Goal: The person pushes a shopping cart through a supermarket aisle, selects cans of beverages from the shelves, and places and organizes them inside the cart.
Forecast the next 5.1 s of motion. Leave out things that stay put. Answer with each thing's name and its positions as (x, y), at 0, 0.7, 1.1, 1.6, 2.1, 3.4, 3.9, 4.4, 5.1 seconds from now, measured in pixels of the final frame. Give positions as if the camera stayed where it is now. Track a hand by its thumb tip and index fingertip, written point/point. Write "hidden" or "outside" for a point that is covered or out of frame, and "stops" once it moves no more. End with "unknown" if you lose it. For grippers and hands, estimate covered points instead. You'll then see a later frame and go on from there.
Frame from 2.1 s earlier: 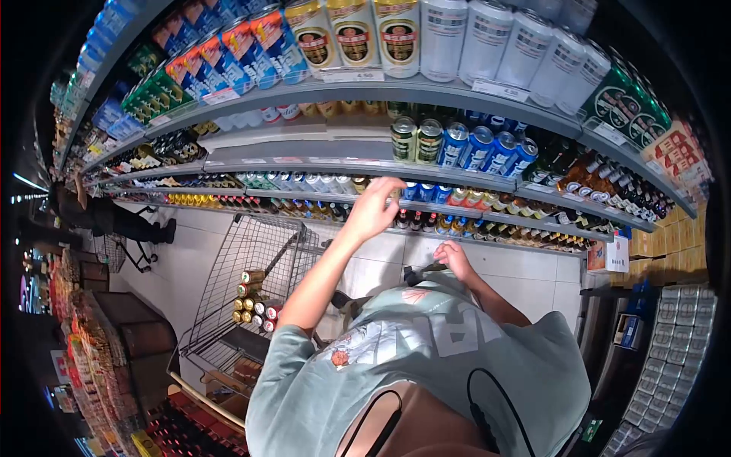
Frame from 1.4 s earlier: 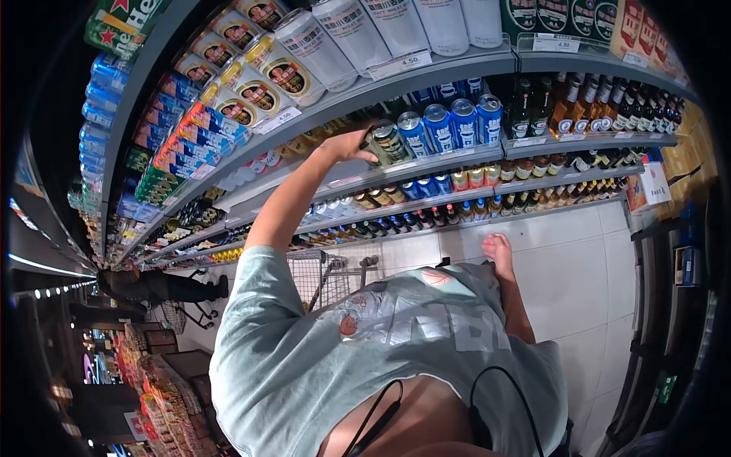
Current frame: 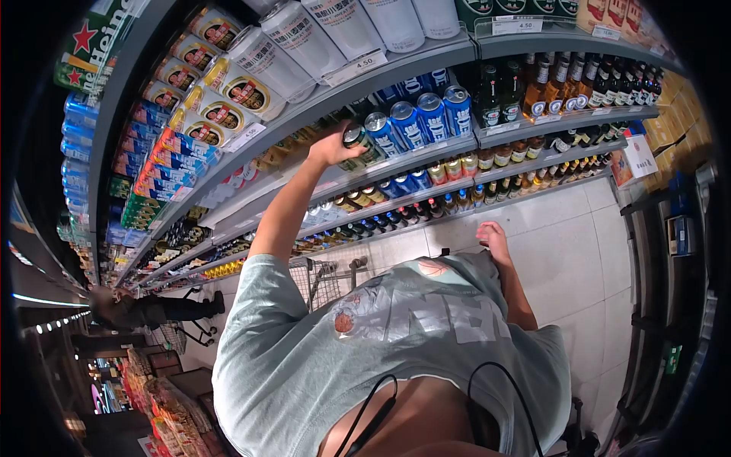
green beer can: hidden hidden hidden hidden (318, 166) hidden hidden hidden (288, 336)
green beer can: (361, 143) (364, 145) (361, 145) (363, 146) (339, 155) (274, 319) (299, 317) stops
left hand: (363, 151)/(351, 122) (362, 152)/(351, 122) (362, 152)/(351, 121) (363, 155)/(352, 126) (339, 169)/(324, 139) (273, 334)/(258, 327) (289, 329)/(283, 323) (294, 328)/(288, 321) (294, 334)/(288, 330)
right hand: (485, 226)/(481, 224) (485, 228)/(481, 227) (488, 226)/(482, 230) (490, 226)/(484, 229) (459, 217)/(453, 224) (281, 324)/(271, 316) (300, 322)/(290, 316) stops

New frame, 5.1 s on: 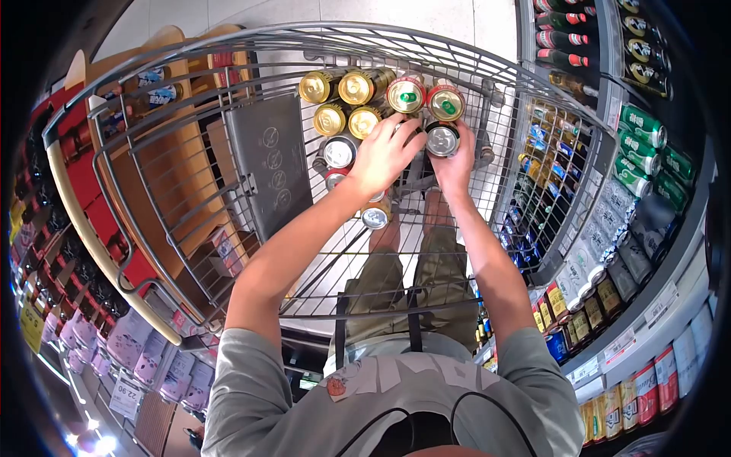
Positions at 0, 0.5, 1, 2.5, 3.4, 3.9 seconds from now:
left hand: (405, 151)/(422, 135) (400, 145)/(416, 125) (403, 147)/(414, 127) (399, 141)/(410, 130) (399, 146)/(409, 121) (407, 164)/(410, 135)

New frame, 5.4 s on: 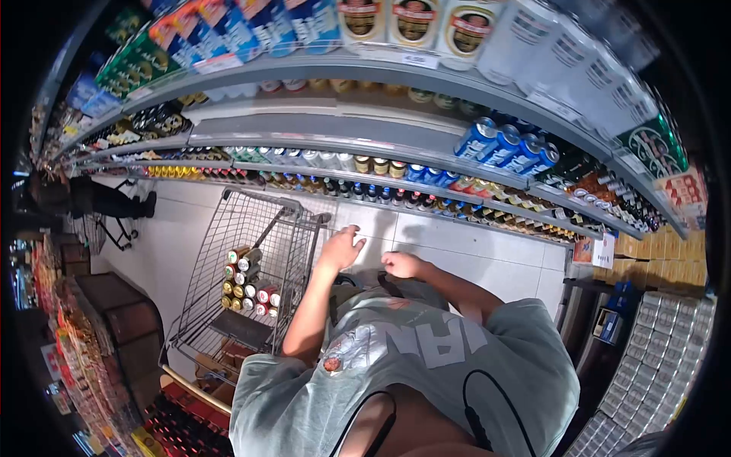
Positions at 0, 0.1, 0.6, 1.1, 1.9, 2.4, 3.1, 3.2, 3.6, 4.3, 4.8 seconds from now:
metal wire shopping cart: (242, 291) (242, 291) (242, 291) (242, 291) (244, 295) (247, 290) (254, 288) (257, 283) (270, 287) (295, 284) (311, 280)
left hand: (363, 240)/(356, 229) (417, 251)/(410, 239) (475, 258)/(474, 245) (406, 203)/(402, 192) (288, 279)/(281, 284) (286, 276)/(295, 286) (300, 274)/(308, 288) (303, 274)/(310, 288) (317, 273)/(325, 287) (353, 279)/(356, 288) (369, 282)/(371, 292)
right hand: (386, 267)/(382, 262) (430, 261)/(428, 255) (497, 285)/(497, 280) (472, 242)/(470, 236) (425, 272)/(424, 265) (407, 279)/(406, 273) (417, 289)/(417, 288) (425, 288)/(423, 293) (452, 297)/(447, 302) (487, 316)/(481, 319) (499, 275)/(496, 274)

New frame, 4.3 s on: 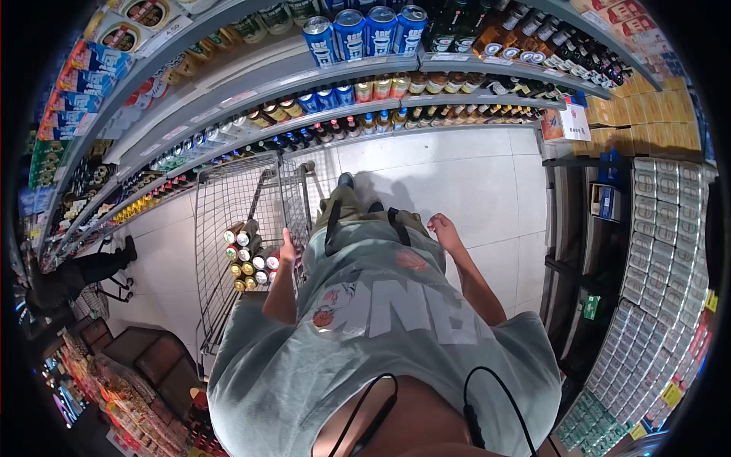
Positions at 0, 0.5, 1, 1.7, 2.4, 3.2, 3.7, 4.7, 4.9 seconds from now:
blue beer can: (321, 41) (321, 41) (321, 41) (316, 44) (317, 43) (300, 203) (270, 263) (281, 238) (281, 238)
blue beer can: (351, 35) (351, 35) (351, 35) (342, 44) (346, 43) (322, 182) hidden hidden (282, 221)
metal wire shopping cart: (246, 254) (260, 241) (263, 243) (266, 248) (268, 272) (274, 280) stops
left hand: (284, 228)/(298, 235) (304, 224)/(315, 233) (314, 224)/(323, 232) (313, 226)/(315, 233) (310, 223)/(312, 233) (335, 287)/(340, 270) (293, 265)/(301, 245) (292, 233)/(284, 222) (293, 230)/(283, 222)
right hand: (433, 218)/(428, 224) (419, 167)/(415, 168) (373, 68)/(368, 57) (317, 46)/(297, 19) (318, 46)/(298, 22) (315, 207)/(271, 198) (277, 264)/(251, 265) (279, 240)/(264, 248) (274, 238)/(262, 247)

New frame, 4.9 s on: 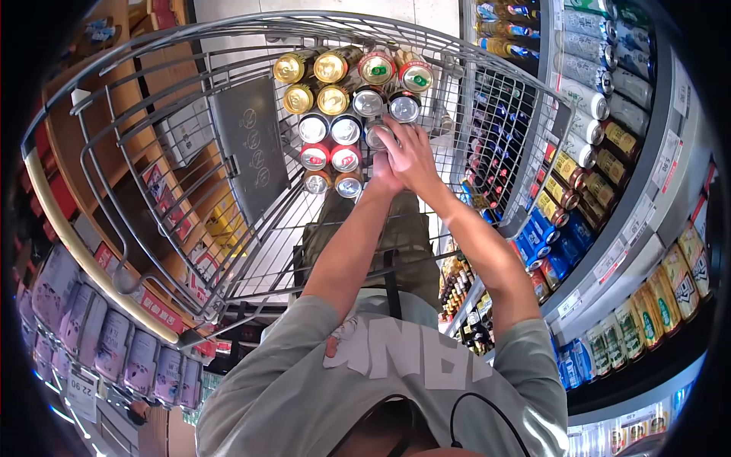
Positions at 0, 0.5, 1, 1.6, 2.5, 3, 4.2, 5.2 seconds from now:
left hand: (385, 142)/(402, 130) (378, 132)/(401, 125) (366, 127)/(390, 114) (371, 130)/(392, 120) (494, 254)/(491, 230) (521, 397)/(529, 398) (528, 374)/(547, 372) (525, 377)/(549, 371)
right hand: (391, 149)/(377, 127) (397, 149)/(420, 124) (399, 145)/(428, 119) (396, 147)/(430, 120) (475, 292)/(505, 283) (459, 333)/(465, 329) (404, 299)/(402, 296) (415, 307)/(412, 300)

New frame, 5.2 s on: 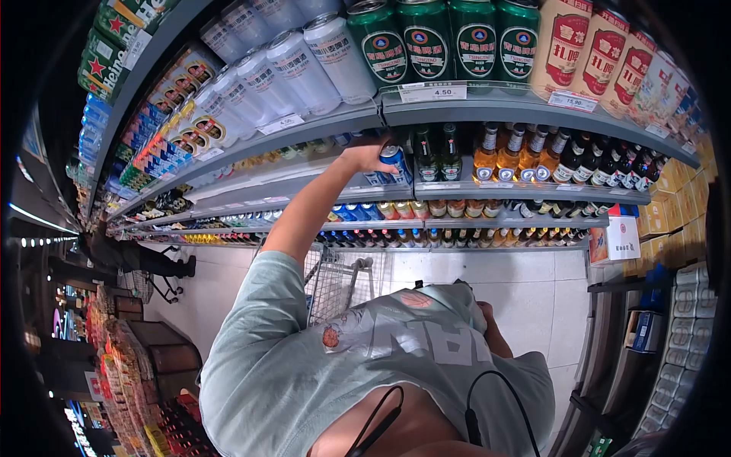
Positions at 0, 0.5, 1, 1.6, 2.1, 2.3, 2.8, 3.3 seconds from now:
blue beer can: (375, 169) (366, 169) hidden hidden hidden hidden (312, 319) (309, 319)
blue beer can: (395, 165) (386, 163) (315, 198) (283, 303) (319, 306) (320, 305) (324, 304) (326, 303)
left hand: (396, 175)/(392, 138) (384, 178)/(380, 146) (317, 213)/(300, 186) (279, 314)/(264, 301) (302, 313)/(293, 305) (298, 311)/(296, 305) (304, 311)/(299, 303) (305, 322)/(297, 313)
right hand: (474, 302)/(472, 304) (476, 309)/(476, 310) (473, 286)/(471, 291) (317, 270)/(318, 270) (301, 300)/(303, 309) (303, 301)/(305, 308) (306, 298)/(309, 303) (305, 297)/(311, 301)

